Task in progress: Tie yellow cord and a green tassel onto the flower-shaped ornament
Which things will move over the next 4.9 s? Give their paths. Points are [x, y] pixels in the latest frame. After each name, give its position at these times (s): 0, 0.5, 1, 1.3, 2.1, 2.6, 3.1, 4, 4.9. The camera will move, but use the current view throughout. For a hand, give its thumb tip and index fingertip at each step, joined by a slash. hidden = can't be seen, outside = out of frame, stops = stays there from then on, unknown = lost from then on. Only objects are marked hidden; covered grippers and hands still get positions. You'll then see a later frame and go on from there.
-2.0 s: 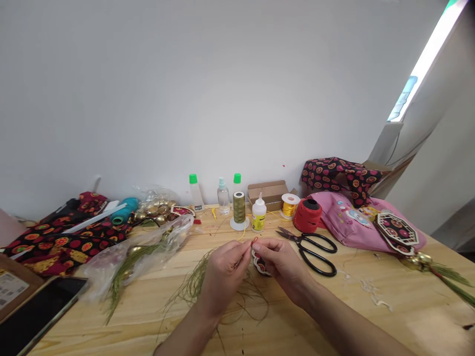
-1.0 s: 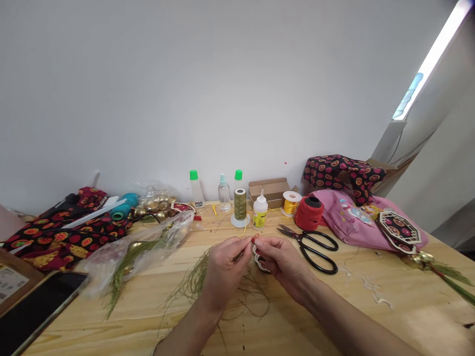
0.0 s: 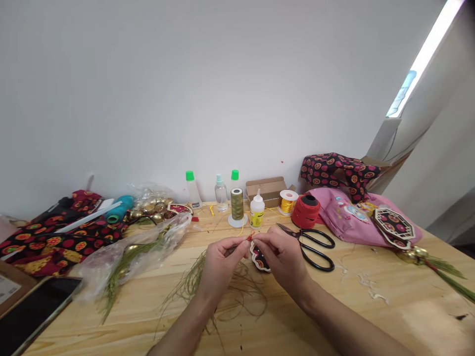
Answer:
black-handled scissors: [308, 243] [308, 243] [308, 243] [308, 243] [308, 245] [320, 262] [347, 266] [263, 286] [310, 273]
small red knot with yellow cord: [250, 238] [252, 238] [252, 238] [246, 235] [246, 234] [240, 233] [235, 231] [239, 231] [252, 241]
left hand: [250, 242]/[254, 242] [253, 246]/[257, 244] [253, 244]/[257, 242] [247, 237]/[249, 248] [249, 240]/[247, 251] [242, 237]/[242, 249] [235, 235]/[237, 245] [241, 236]/[239, 251] [252, 244]/[256, 252]
right hand: [258, 239]/[251, 241] [258, 245]/[251, 243] [258, 241]/[252, 244] [256, 241]/[252, 246] [317, 253]/[307, 240] [329, 266]/[311, 243] [332, 257]/[312, 229] [261, 253]/[244, 263] [274, 249]/[263, 244]

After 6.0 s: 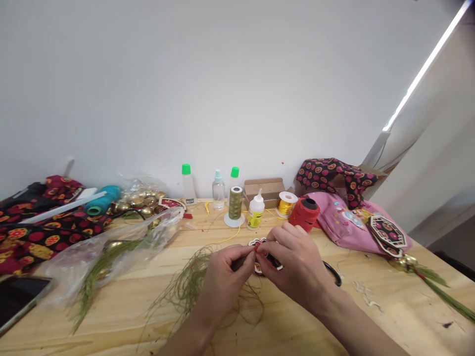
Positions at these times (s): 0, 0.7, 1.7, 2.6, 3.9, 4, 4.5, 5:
left hand: [258, 253]/[266, 249] [260, 254]/[269, 255] [259, 248]/[268, 255] [257, 247]/[261, 261] [261, 253]/[266, 264] stops
right hand: [261, 249]/[263, 256] [264, 249]/[262, 256] [266, 249]/[260, 248] [276, 243]/[271, 245] [268, 257]/[262, 256] [268, 256]/[263, 257] [268, 256]/[263, 261] [272, 251]/[268, 257]

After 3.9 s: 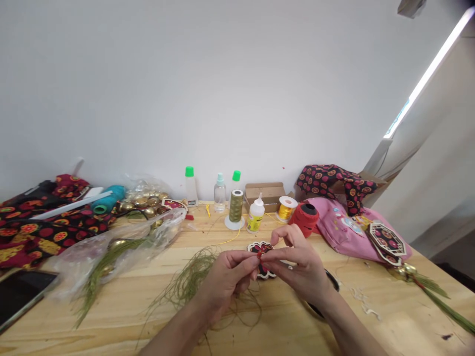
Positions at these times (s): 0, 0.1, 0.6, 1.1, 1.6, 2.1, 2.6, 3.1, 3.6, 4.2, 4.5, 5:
left hand: [260, 255]/[264, 267] [261, 256]/[265, 267] [261, 258]/[266, 270] [262, 257]/[265, 270] [264, 257]/[267, 269] [263, 258]/[267, 274] [262, 257]/[266, 275] [263, 258]/[268, 274] [258, 252]/[259, 272] [260, 255]/[260, 275] stops
right hand: [266, 260]/[260, 258] [266, 258]/[261, 260] [266, 259]/[261, 264] [270, 254]/[266, 260] [270, 250]/[268, 257] [267, 255]/[268, 261] [266, 256]/[266, 262] [268, 255]/[267, 261] [269, 254]/[262, 252] [269, 252]/[265, 257] [268, 253]/[264, 257] [266, 256]/[265, 259]

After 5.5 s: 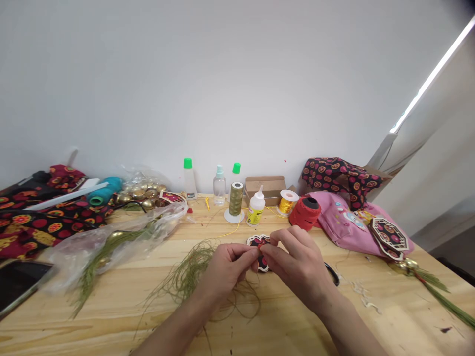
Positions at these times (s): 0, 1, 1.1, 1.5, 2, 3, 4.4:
right hand: [266, 249]/[265, 254] [265, 250]/[262, 251] [265, 249]/[262, 252] [264, 249]/[262, 254] [267, 243]/[261, 243] [265, 247]/[262, 251] [263, 246]/[259, 249]

